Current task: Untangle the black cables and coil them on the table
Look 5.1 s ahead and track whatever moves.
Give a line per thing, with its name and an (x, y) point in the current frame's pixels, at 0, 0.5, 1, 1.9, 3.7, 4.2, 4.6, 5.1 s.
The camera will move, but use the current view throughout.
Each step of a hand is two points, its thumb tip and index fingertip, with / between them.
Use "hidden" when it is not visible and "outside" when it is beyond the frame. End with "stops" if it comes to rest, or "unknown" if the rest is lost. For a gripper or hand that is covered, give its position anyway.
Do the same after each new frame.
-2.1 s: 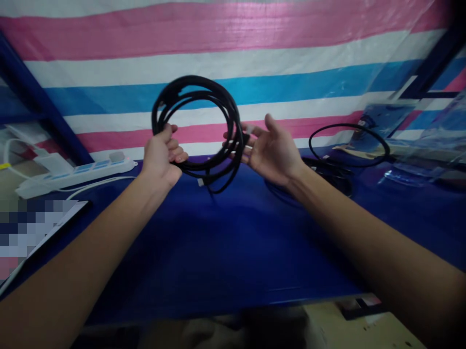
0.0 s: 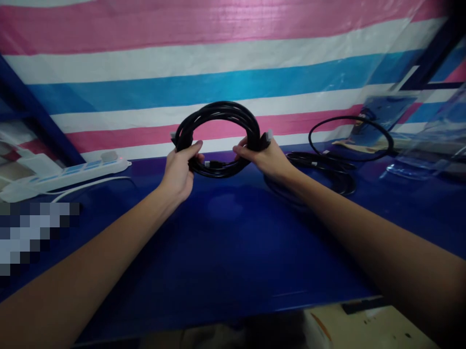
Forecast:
black HDMI cable: (218, 139) (218, 152) (216, 171) (195, 162) (184, 161) stops
black HDMI cable: (320, 174) (320, 174) (320, 174) (314, 176) (234, 146) (250, 145) (230, 147) (222, 131)
black HDMI cable: (346, 147) (346, 147) (346, 147) (354, 150) hidden (287, 171) (306, 145) (317, 130)
left hand: (205, 150)/(197, 153) (206, 159)/(201, 161) (198, 173)/(197, 170) (210, 167)/(200, 167) (198, 131)/(188, 134) (260, 124)/(262, 124) (207, 124)/(211, 126) (181, 111)/(183, 108)
right hand: (234, 154)/(236, 157) (229, 163)/(232, 168) (231, 165)/(235, 163) (287, 176)/(294, 177) unknown

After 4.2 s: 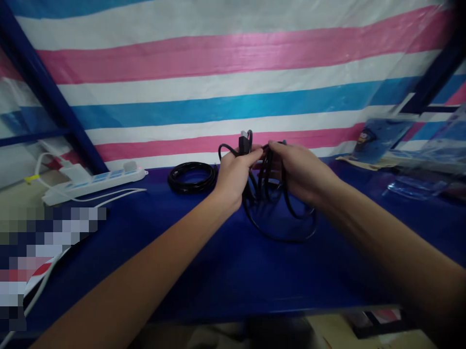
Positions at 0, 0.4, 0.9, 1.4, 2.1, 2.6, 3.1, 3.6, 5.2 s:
black HDMI cable: (258, 179) (240, 173) (230, 156) (250, 182) (235, 178) (256, 169) (239, 175) (237, 166) (243, 180)
black HDMI cable: (284, 199) (299, 175) (313, 153) (303, 173) (316, 170) (310, 164) (304, 168) hidden (317, 161)
left hand: (266, 149)/(267, 149) (221, 145)/(224, 147) (200, 135)/(201, 133) (242, 167)/(248, 150) (220, 128)/(230, 119) (242, 135)/(255, 131) (201, 108)/(221, 105) (153, 83)/(177, 77) (276, 158)/(270, 156)

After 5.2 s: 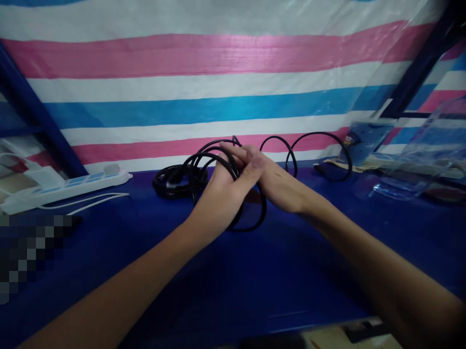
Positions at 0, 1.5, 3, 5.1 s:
black HDMI cable: (226, 179) (205, 120) (207, 139) (187, 228)
left hand: (263, 156)/(257, 154) (181, 106)/(188, 104) (176, 95)/(169, 143) unknown
right hand: (244, 153)/(217, 152) (285, 126)/(277, 132) (239, 122)/(236, 122) (197, 233)/(194, 244)

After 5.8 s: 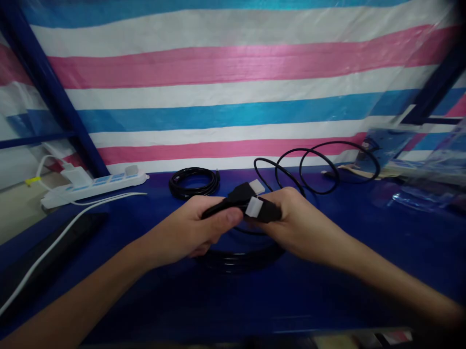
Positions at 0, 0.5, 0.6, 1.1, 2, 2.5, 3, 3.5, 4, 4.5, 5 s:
black HDMI cable: (237, 231) (239, 229) (237, 232) (215, 183) (196, 180) stops
black HDMI cable: (313, 170) (313, 170) (313, 170) (313, 170) (313, 170) (299, 179) (310, 188) (290, 195) (275, 213) (267, 219) (271, 198)
left hand: (237, 214)/(219, 234) (224, 229)/(197, 249) (223, 219)/(199, 246) (199, 170)/(193, 177) (187, 177)/(179, 172) (207, 183)/(197, 199) (243, 180)/(247, 189) (254, 163)/(251, 179) (260, 171)/(257, 187) (263, 188)/(270, 194) (280, 195)/(251, 211)
right hand: (242, 218)/(264, 233) (254, 211)/(279, 238) (252, 222)/(267, 250) (215, 161)/(221, 174) (200, 170)/(209, 166) (251, 164)/(262, 168) (252, 212)/(252, 215) (282, 222)/(271, 214) (339, 258)/(342, 219) unknown

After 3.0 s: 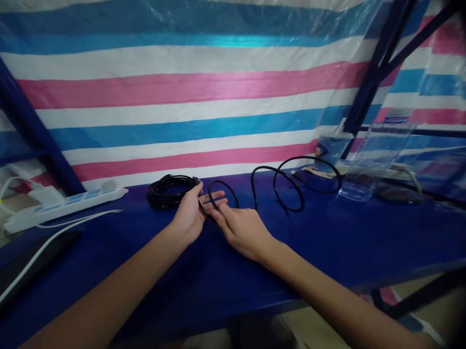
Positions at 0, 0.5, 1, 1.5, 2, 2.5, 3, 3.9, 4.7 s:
black HDMI cable: (273, 189) (257, 197) (247, 214) (238, 220) (241, 201) (226, 198) (228, 201) (233, 179) (216, 194)
left hand: (209, 187)/(210, 195) (211, 173)/(210, 186) (213, 179)/(213, 192) (212, 193)/(217, 197) (221, 197)/(204, 212) (200, 189)/(186, 204) (210, 202)/(186, 217) (214, 200)/(214, 187) (201, 193)/(180, 209)
right hand: (214, 214)/(217, 217) (234, 219)/(229, 214) (273, 242)/(272, 212) unknown

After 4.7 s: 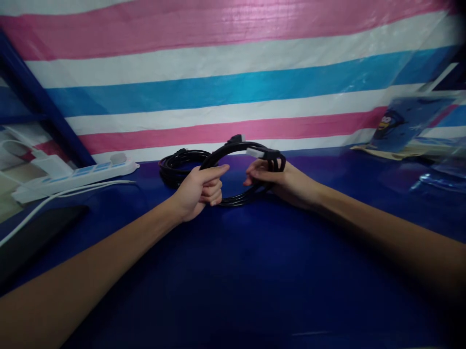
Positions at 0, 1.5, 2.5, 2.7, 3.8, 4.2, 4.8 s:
black HDMI cable: (240, 174) (244, 181) (243, 182) (245, 185) (253, 187) stops
left hand: (233, 167)/(202, 188) (247, 181)/(221, 190) (231, 148)/(225, 177) (237, 151)/(226, 178) (259, 164)/(247, 160) (252, 170)/(237, 182) (250, 156)/(238, 173)
right hand: (252, 175)/(249, 170) (248, 175)/(267, 183) (250, 172)/(268, 182) (250, 171)/(269, 184) (251, 164)/(259, 178) (252, 157)/(247, 159) (252, 156)/(255, 155)

